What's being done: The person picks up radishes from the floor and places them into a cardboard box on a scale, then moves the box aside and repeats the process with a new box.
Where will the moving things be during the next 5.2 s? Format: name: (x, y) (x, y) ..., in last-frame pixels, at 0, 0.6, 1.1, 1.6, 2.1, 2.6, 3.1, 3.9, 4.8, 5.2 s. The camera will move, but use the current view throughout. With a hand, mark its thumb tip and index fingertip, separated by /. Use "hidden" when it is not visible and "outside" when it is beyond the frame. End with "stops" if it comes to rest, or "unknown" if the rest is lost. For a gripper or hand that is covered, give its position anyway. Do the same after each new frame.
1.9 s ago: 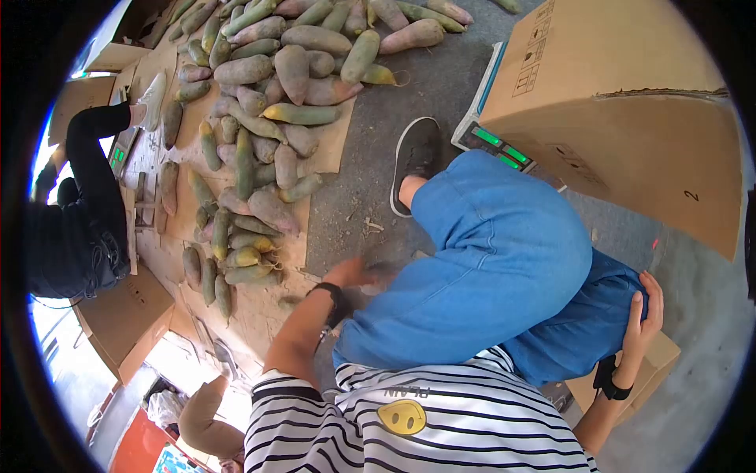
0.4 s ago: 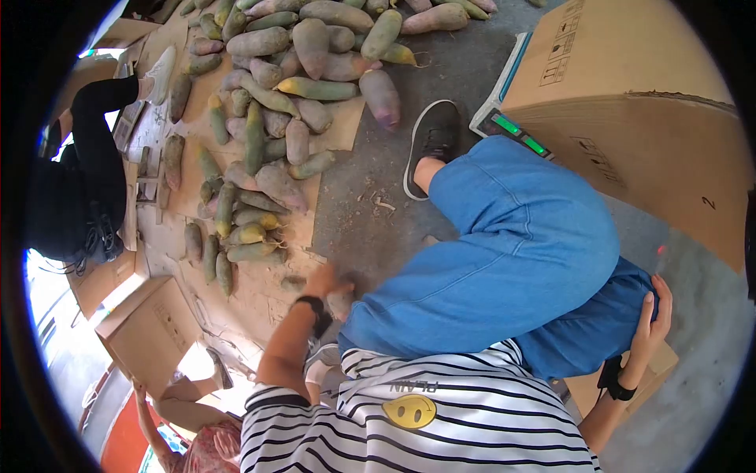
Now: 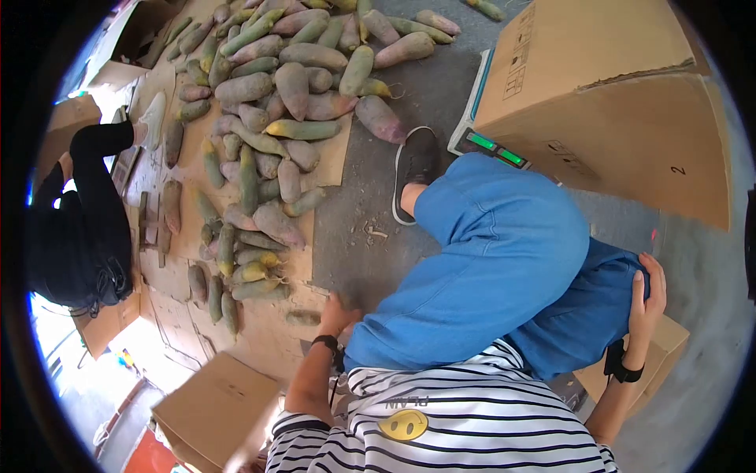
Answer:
plump grey-pink radish: (350, 329) (354, 125) (357, 125) (357, 125) hidden hidden hidden hidden hidden hidden
empty open cardboard box: hidden hidden hidden hidden hidden outside outside outside outside (499, 455)
left hand: (358, 312)/(335, 296) (361, 140)/(342, 116) (403, 139)/(403, 133) (431, 143)/(422, 126) (563, 265)/(601, 217) (576, 251)/(602, 214) (598, 268)/(603, 239) (594, 252)/(602, 227) (592, 252)/(593, 226) (591, 249)/(599, 231)
right hand: (642, 273)/(644, 260) (643, 275)/(647, 262) (644, 271)/(648, 258) (647, 279)/(653, 267) (647, 290)/(652, 282) (639, 294)/(646, 293) (633, 297)/(638, 289) (643, 329)/(654, 314) outside (530, 471)/(526, 468)

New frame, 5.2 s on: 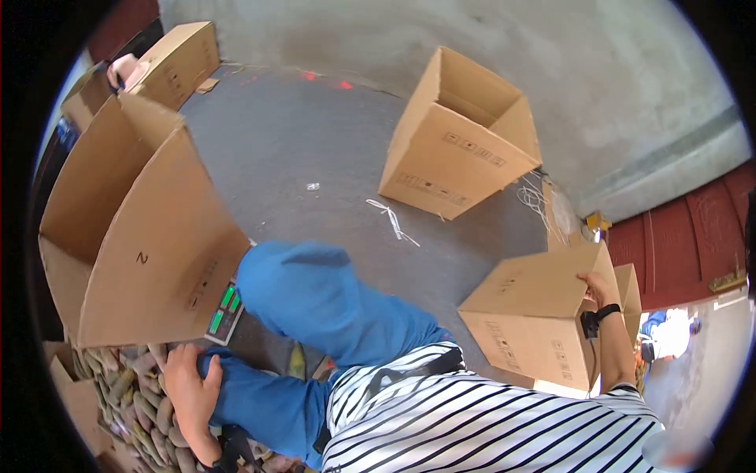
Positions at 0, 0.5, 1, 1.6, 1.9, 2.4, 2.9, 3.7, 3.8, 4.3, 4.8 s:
empty open cardboard box: (543, 317) (469, 247) (385, 186) (320, 152) (304, 106) (277, 97) stops
open cardboard box with radishes: (461, 136) (461, 136) (461, 136) (461, 136) (461, 136) (461, 136) (470, 133) (482, 144) (486, 152) (510, 152) (485, 168)
left hand: (213, 362)/(199, 356) (212, 377)/(199, 371) (213, 386)/(199, 378) (211, 397)/(195, 387) (210, 388)/(194, 378) (209, 380)/(192, 364) (214, 376)/(199, 364) (211, 359)/(200, 353) (214, 353)/(202, 347) (212, 352)/(202, 340) (212, 369)/(198, 356)
right hand: (578, 272)/(575, 275) (542, 213)/(532, 211) (504, 137)/(488, 134) (309, 50)/(303, 59) (260, 127)/(275, 127) (330, 136)/(329, 108) (435, 127)/(443, 120) (551, 184)/(556, 177) (570, 189)/(574, 182) (526, 219)/(534, 201) (388, 190)/(391, 183)

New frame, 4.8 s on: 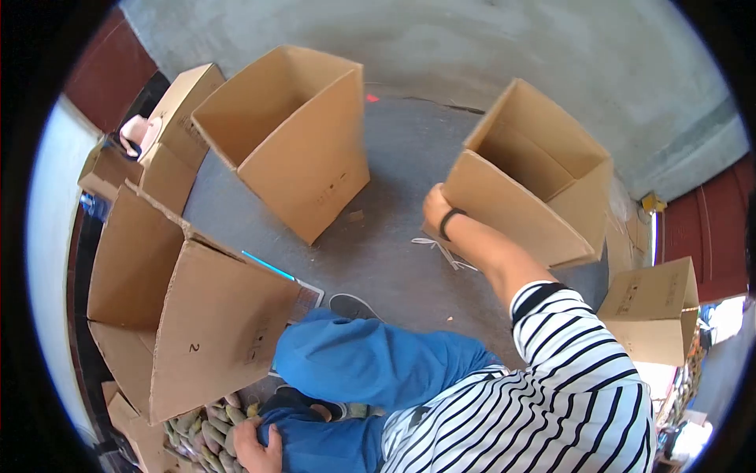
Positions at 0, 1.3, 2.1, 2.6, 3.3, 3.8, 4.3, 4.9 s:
open cardboard box marked 2: (183, 313) (183, 313) (183, 313) (185, 302) (206, 286) (442, 204) (552, 207) (544, 209)
open cardboard box with radishes: (532, 177) (593, 229) (572, 275) stops
left hand: (272, 428)/(259, 416) (274, 426)/(257, 414) (111, 416)/(109, 414) (137, 400)/(134, 391) (147, 408)/(139, 395) (354, 305)/(340, 276) (386, 284)/(382, 242) (267, 443)/(246, 439)
right hand: (431, 217)/(434, 207) (542, 270)/(542, 267) (384, 339)/(373, 331) (179, 458)/(189, 438) (195, 223)/(216, 198) (557, 182)/(562, 189) (630, 187)/(632, 197) (349, 125)/(344, 87)

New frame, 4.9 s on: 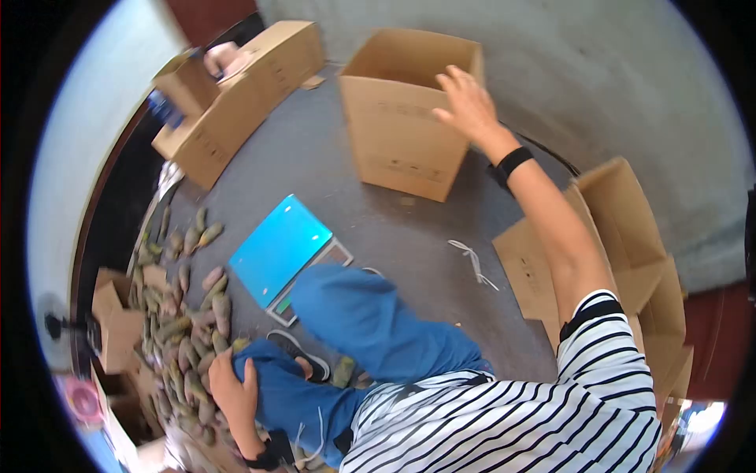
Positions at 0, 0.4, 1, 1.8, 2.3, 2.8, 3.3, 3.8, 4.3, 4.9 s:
empty open cardboard box: (410, 112) (403, 118) (321, 143) (223, 209) stops
empty open cardboard box: (655, 396) (655, 396) (655, 396) (655, 396) (655, 396) (655, 396) (655, 396) (653, 393) (661, 388) (648, 373)
left hand: (247, 364)/(229, 352) (244, 365)/(225, 354) (244, 368)/(225, 358) (248, 370)/(231, 358) (255, 362)/(247, 354) (254, 349)/(252, 349) (267, 328)/(266, 326) (267, 311)/(264, 315) (260, 315)/(257, 319) (259, 330)/(256, 331)
right hand: (437, 109)/(442, 76) (410, 143)/(423, 139) (342, 143)/(365, 135) (268, 248)/(255, 210) (348, 335)/(353, 287) (361, 330)/(373, 284) (622, 319)/(626, 310) (658, 402)/(668, 403) (645, 373)/(641, 377) (681, 355)/(672, 359)

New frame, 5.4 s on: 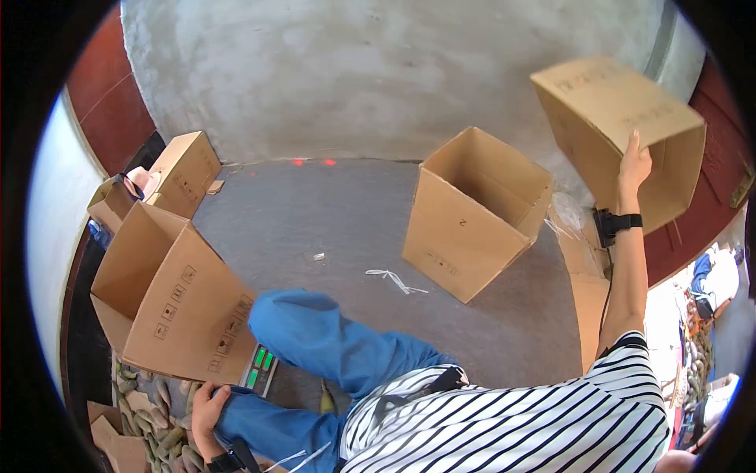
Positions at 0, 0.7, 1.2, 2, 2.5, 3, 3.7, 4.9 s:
empty open cardboard box: (620, 136) (305, 141) (276, 182) (277, 165) (287, 162) stops
left hand: (225, 390)/(224, 390) (224, 416)/(211, 407) (223, 420)/(206, 412) (217, 388)/(206, 383) (259, 357)/(249, 347) unknown
right hand: (633, 132)/(632, 143) (321, 158)/(332, 153) (306, 190)/(310, 182) (274, 162)/(271, 153) (270, 312)/(267, 301) (262, 316)/(265, 312) (261, 319)/(263, 314) (359, 200)/(360, 187)

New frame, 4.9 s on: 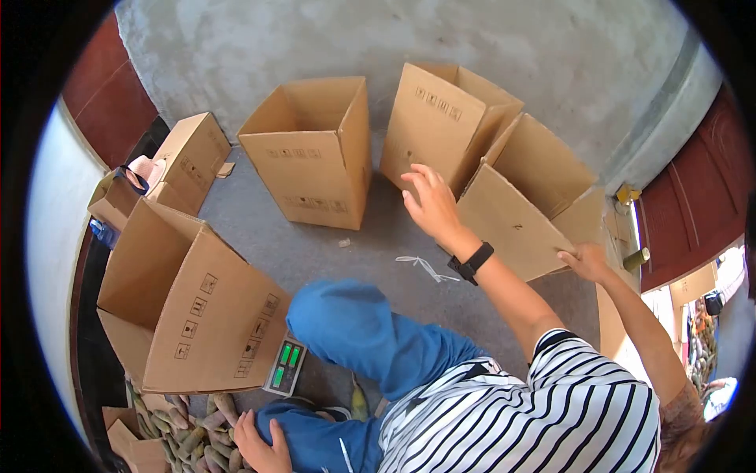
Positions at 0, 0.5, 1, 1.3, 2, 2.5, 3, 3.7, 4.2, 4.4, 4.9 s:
empty open cardboard box: (446, 124) (446, 124) (429, 132) (432, 128) (429, 128) (418, 135) (398, 133) (368, 146) stops
left hand: (273, 421)/(251, 412) (272, 416)/(250, 407) (272, 415)/(250, 407) (272, 412)/(250, 404) (270, 400)/(250, 394) (270, 405)/(250, 403) (265, 405)/(247, 401) (262, 427)/(241, 417) (273, 424)/(250, 422) (276, 419)/(253, 417) (291, 398)/(268, 398)
right hand: (406, 194)/(407, 180) (415, 197)/(415, 184) (420, 143)/(432, 135) (433, 145)/(442, 147) (439, 153)/(448, 154) (471, 145)/(459, 157) (447, 146)/(440, 159) (347, 279)/(338, 296) (361, 313)/(337, 290) (343, 323)/(318, 322) (264, 425)/(241, 430)

